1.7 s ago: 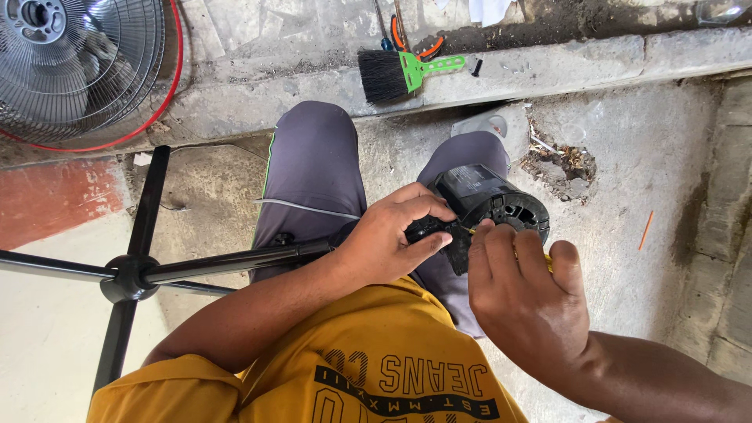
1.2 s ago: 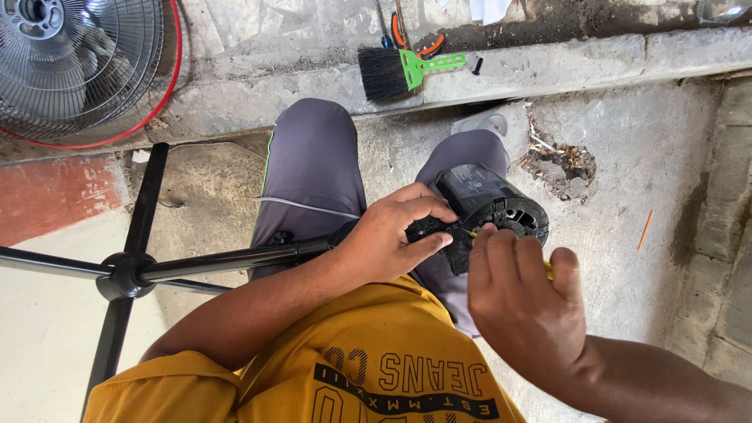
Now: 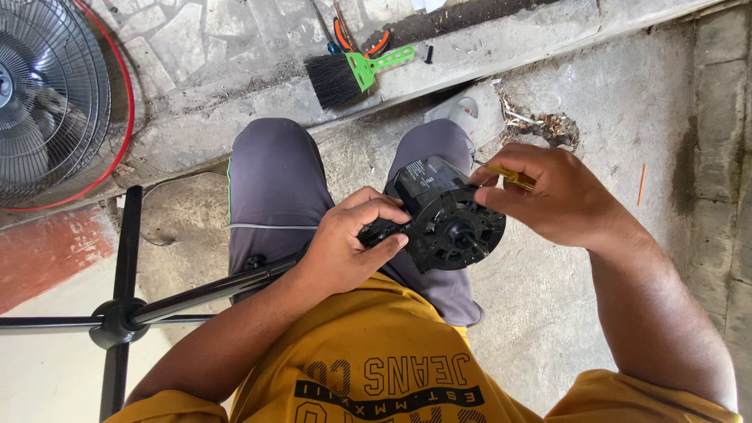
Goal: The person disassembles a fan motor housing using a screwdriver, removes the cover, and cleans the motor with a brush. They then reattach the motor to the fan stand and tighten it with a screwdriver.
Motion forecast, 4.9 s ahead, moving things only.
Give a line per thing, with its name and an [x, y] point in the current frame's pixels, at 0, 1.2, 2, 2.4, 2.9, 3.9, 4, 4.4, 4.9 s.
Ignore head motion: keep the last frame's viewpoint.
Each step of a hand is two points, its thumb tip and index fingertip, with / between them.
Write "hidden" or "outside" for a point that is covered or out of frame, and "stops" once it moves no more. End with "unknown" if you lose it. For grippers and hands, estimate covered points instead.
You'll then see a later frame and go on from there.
black fan stand with motor: [273, 270] [279, 266] [277, 266] [277, 263] [224, 285] [215, 297] stops
yellow screwdriver: [508, 175] [456, 148] [433, 156] [459, 158] [451, 186] [435, 246] [434, 245] [419, 245] [435, 234]
black cup-shaped motor housing: [425, 184] [429, 175] [424, 177] [425, 171] [437, 181] [450, 190] stops
left hand: [402, 241]/[402, 220] [441, 219]/[430, 192] [444, 224]/[433, 197] [446, 224]/[431, 199] [424, 206]/[444, 203] [447, 213]/[441, 199] stops
right hand: [483, 197]/[480, 188] [448, 161]/[449, 165] [427, 172]/[418, 172] [444, 156]/[441, 148] [478, 221]/[487, 208] [462, 265]/[462, 260] [463, 269]/[461, 259] [440, 262]/[447, 260] [445, 242]/[458, 240]

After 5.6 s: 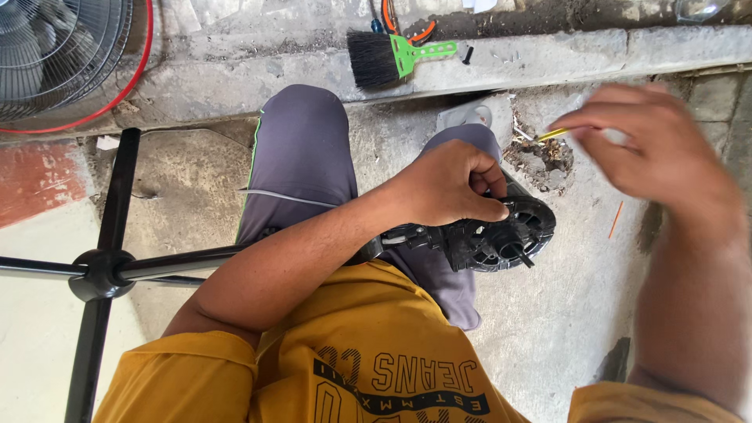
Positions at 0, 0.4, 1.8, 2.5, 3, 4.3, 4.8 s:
black fan stand with motor: [233, 255] [204, 253] [220, 258] [388, 263] [390, 261] [289, 247] [280, 246]
yellow screwdriver: [557, 132] hidden [455, 143] [527, 260] [581, 245] [541, 101] [465, 96]
round black motor front cover: [505, 235] [504, 239] [517, 229] [512, 232] [557, 252] [548, 84] [488, 65]
black cup-shaped motor housing: [508, 188] [517, 210] [480, 197] [422, 165] [414, 165] [396, 208] [396, 208]
left hand: [502, 217]/[493, 204] [499, 228]/[486, 217] [492, 218]/[480, 194] [478, 200]/[471, 192] [449, 235]/[439, 156] [320, 232]/[324, 216] [302, 228]/[318, 207]
right hand: [570, 134]/[556, 128] [481, 197]/[452, 175] [442, 123]/[458, 131] [501, 233]/[510, 205] [546, 232]/[550, 224] [521, 100]/[529, 104] [466, 100]/[473, 90]

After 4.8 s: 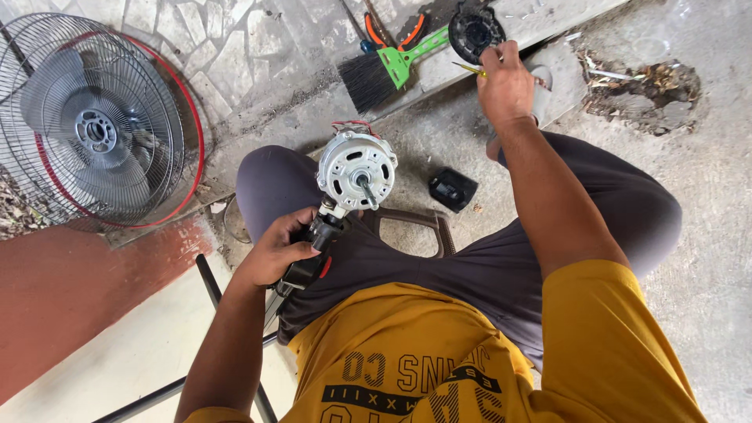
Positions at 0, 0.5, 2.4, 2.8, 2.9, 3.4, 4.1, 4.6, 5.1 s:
black fan stand with motor: [301, 270] [300, 273] outside outside outside outside [46, 240] [202, 222] [289, 218]
yellow screwdriver: [477, 72] [488, 54] [485, 79] [485, 70] [478, 69] [464, 35] [458, 26] [453, 20] [453, 20]
round black motor front cover: [475, 34] [502, 17] [455, 21] stops
green brush with black bristles: [392, 67] [392, 67] [392, 67] [392, 67] [392, 67] [392, 67] [392, 67] [369, 71] [404, 29]
left hand: [316, 252]/[330, 230] [310, 257]/[335, 234] outside outside outside outside [13, 172]/[33, 91] [227, 180]/[236, 144] [320, 184]/[320, 160]
right hand: [481, 75]/[482, 61] [496, 56]/[498, 42] [476, 76]/[485, 65] [466, 69]/[477, 53] [464, 71]/[473, 56] [452, 47]/[457, 32] [439, 44]/[444, 22] [394, 69]/[392, 57] [439, 80]/[426, 54]

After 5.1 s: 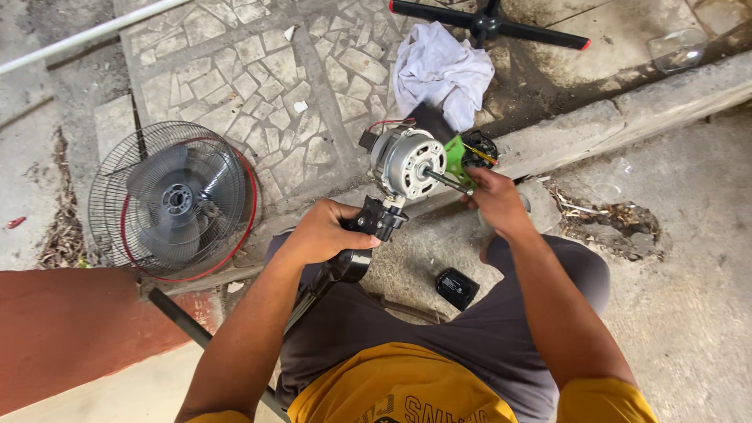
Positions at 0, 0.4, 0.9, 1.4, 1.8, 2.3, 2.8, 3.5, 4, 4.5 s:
black fan stand with motor: [343, 266] [389, 275] [349, 296] [350, 291] [346, 293] [329, 300] [333, 298] [349, 294] [337, 298] [332, 299]
green brush with black bristles: [454, 153] [577, 222] [634, 285] [402, 231] [439, 279] [612, 285] [703, 280] [351, 194] [394, 79] [465, 158]
left hand: [374, 243]/[376, 227] [426, 260]/[413, 242] [442, 267]/[425, 237] [441, 265]/[424, 232] [436, 268]/[422, 234] [429, 254]/[406, 228] [436, 261]/[415, 230] [443, 281]/[427, 244] [429, 285]/[414, 248] [423, 290]/[409, 250]
right hand: [469, 192]/[461, 173] [660, 254]/[654, 248] [607, 281]/[606, 263] [468, 249]/[460, 239] [512, 289]/[517, 270] [672, 290]/[662, 284] [720, 293]/[745, 262] [461, 213]/[432, 183] [483, 112]/[462, 103] [562, 137]/[527, 147]

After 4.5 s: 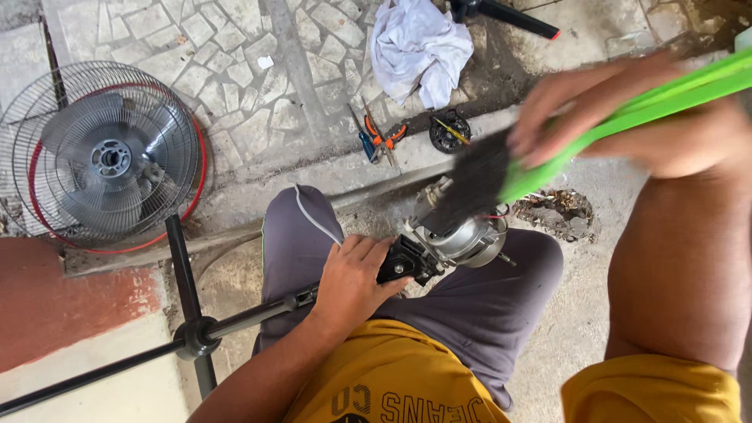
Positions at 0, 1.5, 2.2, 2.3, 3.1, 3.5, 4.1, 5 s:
black fan stand with motor: [305, 296] [310, 292] [320, 282] [322, 283] [322, 277] stops
green brush with black bristles: [541, 170] [482, 202] [376, 170] [386, 155] [383, 185] [549, 262] [447, 292] [629, 138]
left hand: [405, 283]/[391, 241] [411, 281]/[397, 240] [419, 271]/[404, 237] [420, 271]/[404, 238] [420, 258]/[401, 223] [413, 249]/[391, 209] [406, 238]/[385, 206] [393, 265]/[375, 242]
right hand: [587, 137]/[553, 146] [518, 184]/[502, 201] [411, 171]/[396, 174] [405, 154]/[388, 154] [395, 212]/[402, 186] [498, 258]/[485, 239] [490, 297]/[480, 279] [633, 130]/[634, 93]

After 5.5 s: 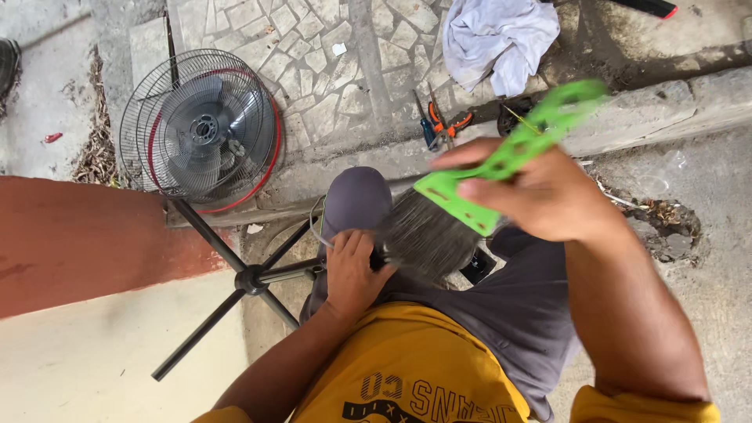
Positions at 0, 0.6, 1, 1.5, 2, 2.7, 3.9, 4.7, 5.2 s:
black fan stand with motor: [315, 267] [319, 270] [324, 264] [330, 260] [331, 257] [337, 248] [324, 252] [272, 273] [239, 336]
green brush with black bristles: [468, 197] [408, 153] [385, 180] [404, 171] [337, 186] [414, 289] [433, 257] [537, 264] [528, 258]
left hand: [395, 265]/[379, 237] [401, 264]/[387, 235] [396, 270]/[392, 241] [392, 267]/[395, 237] [395, 263]/[398, 234] [400, 253]/[395, 216] [401, 236]/[388, 198] [368, 235]/[346, 186] [327, 204]/[259, 138]
right hand: [475, 170]/[461, 147] [404, 170]/[392, 134] [387, 189]/[367, 180] [389, 191]/[412, 182] [333, 213]/[340, 206] [404, 293]/[391, 261] [439, 270]/[420, 253] [548, 266]/[544, 242] [535, 253]/[527, 230]

